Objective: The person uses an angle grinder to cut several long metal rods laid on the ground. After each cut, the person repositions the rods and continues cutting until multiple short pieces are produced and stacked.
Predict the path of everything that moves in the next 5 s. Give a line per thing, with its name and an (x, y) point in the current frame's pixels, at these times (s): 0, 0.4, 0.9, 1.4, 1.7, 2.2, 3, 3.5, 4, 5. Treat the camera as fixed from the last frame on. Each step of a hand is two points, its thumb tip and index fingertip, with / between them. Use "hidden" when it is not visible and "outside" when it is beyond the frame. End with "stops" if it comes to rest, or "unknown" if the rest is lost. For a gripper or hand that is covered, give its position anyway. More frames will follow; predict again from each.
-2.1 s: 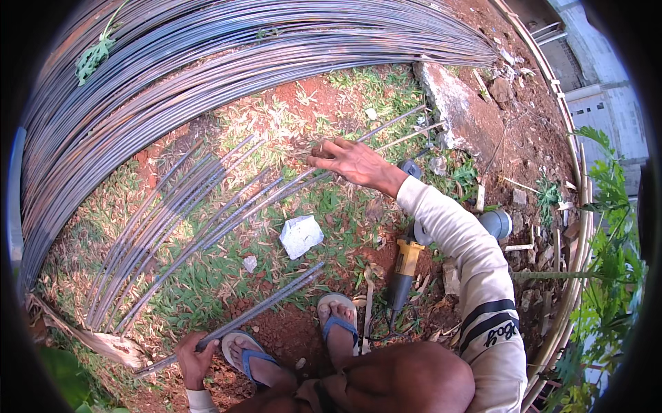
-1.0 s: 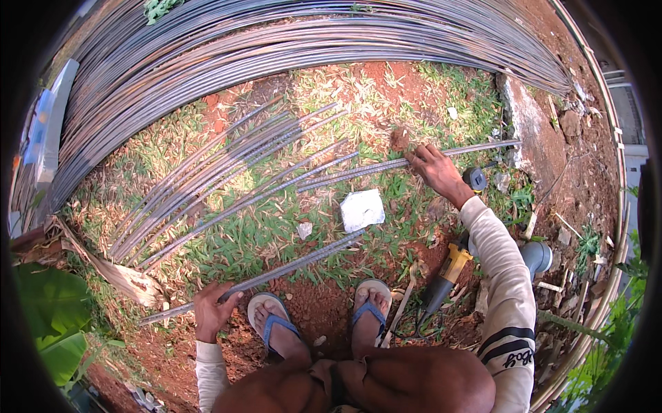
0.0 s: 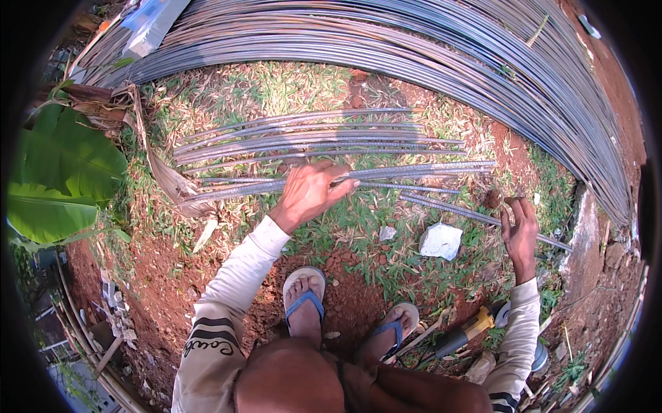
small bundle of short rebar rods: (346, 177) (378, 230) (398, 226) (407, 164) (381, 154) (316, 123) hidden hidden hidden hidden
dried banana leaf: (174, 186) (174, 186) (174, 186) (189, 194) (139, 206) (165, 187) stops
large bunch of short rebar rods: (310, 140) (310, 140) (310, 140) (310, 140) (310, 140) (308, 157) (310, 199) (312, 201) (311, 199) (299, 196)
left hand: (354, 187)/(345, 172) (391, 238)/(392, 215) (268, 231)/(259, 209) (179, 182)/(168, 185) (132, 205)/(111, 197) (256, 139)/(250, 115) (256, 212)/(255, 173) (267, 196)/(265, 175) (262, 193)/(264, 177) (272, 160)/(273, 144)
right hand: (506, 211)/(508, 199) (415, 227)/(415, 212) (432, 230)/(439, 222) (489, 211)/(493, 195) (460, 171)/(475, 174) (327, 137)/(334, 109) (330, 196)/(331, 162) (342, 185)/(338, 166) (341, 186)/(338, 172) (329, 180)/(330, 166)

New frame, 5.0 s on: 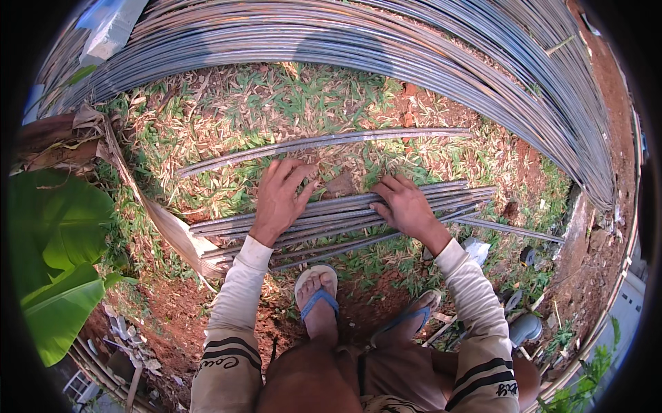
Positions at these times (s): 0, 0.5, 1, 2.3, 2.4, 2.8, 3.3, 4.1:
large bunch of short rebar rods: (339, 219) (340, 218) (352, 222) (356, 220) (353, 219) (348, 221) (342, 223) (340, 221)
small bundle of short rebar rods: (323, 141) (323, 141) (323, 141) (342, 145) (339, 145) (332, 145) (326, 146) (325, 146)
pair of short rebar rods: hidden (339, 206) (326, 168) hidden hidden hidden hidden hidden
left hand: (311, 187)/(311, 169) (312, 214)/(308, 202) (296, 181)/(294, 161) (298, 170)/(295, 145) (300, 169)/(296, 142) (304, 164)/(296, 141) (289, 192)/(283, 176) (312, 169)/(304, 142)
right hand: (375, 205)/(376, 190) (376, 207)/(378, 196) (375, 173)/(367, 154) (399, 209)/(401, 199) (389, 212)/(392, 201) stops

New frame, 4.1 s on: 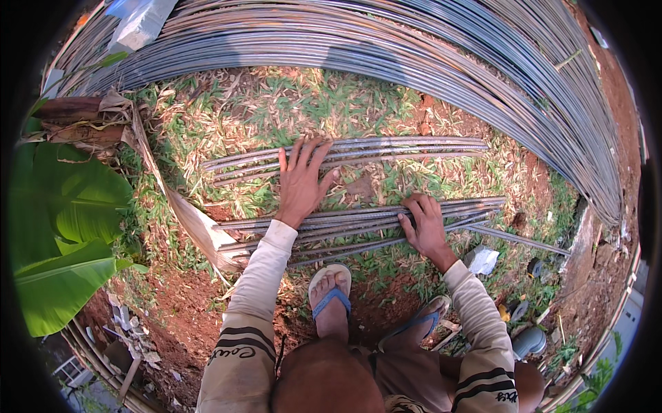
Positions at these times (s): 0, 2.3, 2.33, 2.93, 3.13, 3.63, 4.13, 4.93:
large bunch of short rebar rods: (357, 223) (353, 236) (353, 236) (363, 233) (361, 235) (363, 234) (375, 235) (375, 235)
small bundle of short rebar rods: (346, 151) (343, 156) (343, 156) (357, 152) (357, 152) (357, 152) (357, 152) (362, 157)
pair of short rebar rods: hidden hidden hidden hidden hidden (358, 222) (364, 193) (372, 174)
left hand: (333, 171)/(327, 145) (316, 180)/(313, 169) (315, 181)/(313, 170) (330, 240)/(326, 225) (326, 246)/(324, 233) (327, 240)/(324, 230) (317, 203)/(314, 194) (335, 182)/(320, 146)
right hand: (402, 216)/(405, 202) (392, 191)/(389, 179) (391, 198)/(387, 187) (387, 235)/(385, 217) (383, 238)/(384, 225) (386, 235)/(380, 222) (384, 201)/(375, 187) (405, 172)/(419, 133)

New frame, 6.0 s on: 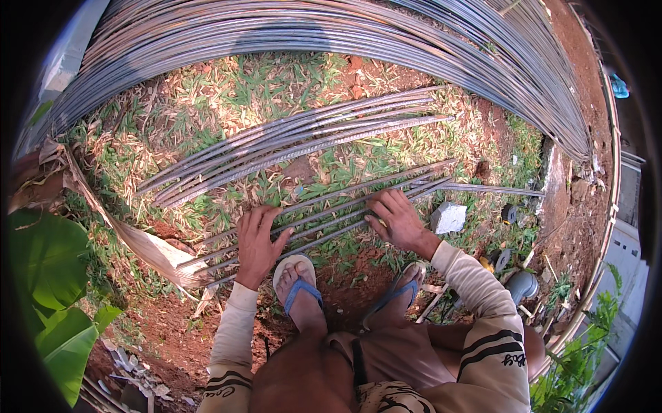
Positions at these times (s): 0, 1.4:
large bunch of short rebar rods: (321, 218) (365, 201)
left hand: (287, 230)/(278, 209) (307, 245)/(301, 224)
right hand: (370, 219)/(370, 205) (442, 224)/(445, 215)

